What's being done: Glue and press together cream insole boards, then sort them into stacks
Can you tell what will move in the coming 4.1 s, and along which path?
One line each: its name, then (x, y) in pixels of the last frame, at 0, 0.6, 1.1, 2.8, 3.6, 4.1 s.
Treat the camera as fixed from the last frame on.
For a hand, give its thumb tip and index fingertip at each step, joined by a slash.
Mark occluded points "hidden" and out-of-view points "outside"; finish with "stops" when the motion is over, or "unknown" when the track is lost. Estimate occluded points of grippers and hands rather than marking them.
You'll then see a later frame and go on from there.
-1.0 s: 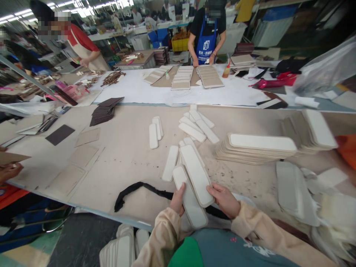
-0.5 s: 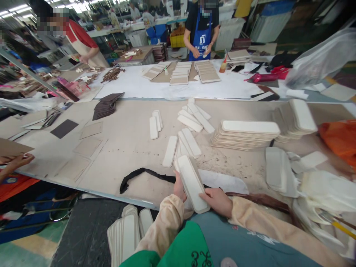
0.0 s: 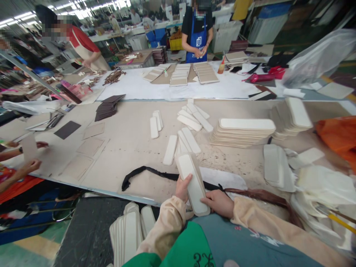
cream insole board: (193, 184) (196, 183) (191, 187) (186, 178) (261, 210) (277, 210)
left hand: (191, 174)/(190, 172) (196, 177)/(192, 169) (191, 176)/(190, 175) (185, 175)/(186, 173) (260, 201)/(259, 197) (266, 234)/(267, 232)
right hand: (202, 199)/(206, 208) (204, 203)/(210, 208) (196, 206)/(201, 209) (196, 190)/(194, 184) (288, 180)/(281, 178) (300, 177)/(298, 176)

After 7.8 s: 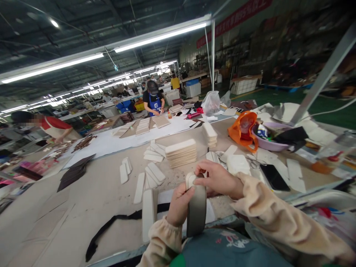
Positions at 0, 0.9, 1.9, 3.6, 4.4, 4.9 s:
cream insole board: (196, 203) (189, 201) (190, 188) (195, 184) (195, 184) (201, 181)
left hand: (194, 188)/(198, 186) (182, 180)/(185, 186) (183, 173)/(186, 179) (190, 174)/(195, 180) (189, 172)/(197, 176) (199, 189)/(206, 191)
right hand: (195, 181)/(198, 178) (189, 182)/(192, 184) (188, 176)/(189, 175) (193, 169)/(191, 158) (195, 167)/(192, 163) (206, 150)/(206, 156)

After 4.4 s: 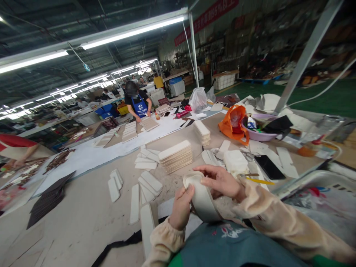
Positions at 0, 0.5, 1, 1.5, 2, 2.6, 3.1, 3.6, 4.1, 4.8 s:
cream insole board: (202, 199) (207, 191) (213, 186) (213, 187) (218, 193) (215, 195) (214, 199) (209, 200) (196, 225) (150, 238)
left hand: (193, 184)/(201, 186) (207, 204)/(214, 201) (210, 204)/(213, 201) (208, 206)/(213, 209) (211, 215)/(216, 219) (207, 215)/(213, 222) (188, 207)/(213, 221) (206, 231)/(209, 227) (194, 259)/(199, 258) (148, 262)/outside
right hand: (201, 179)/(195, 174) (207, 153)/(208, 160) (216, 153)/(216, 156) (209, 172)/(208, 166) (219, 156)/(218, 154) (225, 145)/(223, 159) (216, 171)/(215, 168) unknown

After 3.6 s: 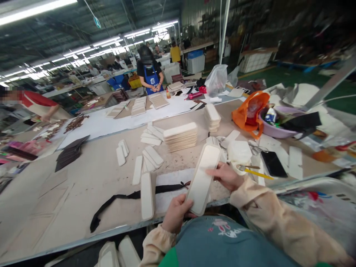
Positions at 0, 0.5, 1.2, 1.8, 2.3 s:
cream insole board: (203, 179) (186, 195) (146, 197) (145, 195) (146, 189)
left hand: (194, 201)/(197, 199) (179, 218)/(183, 219) (143, 213)/(146, 218) (144, 211)/(143, 218) (151, 203)/(137, 199)

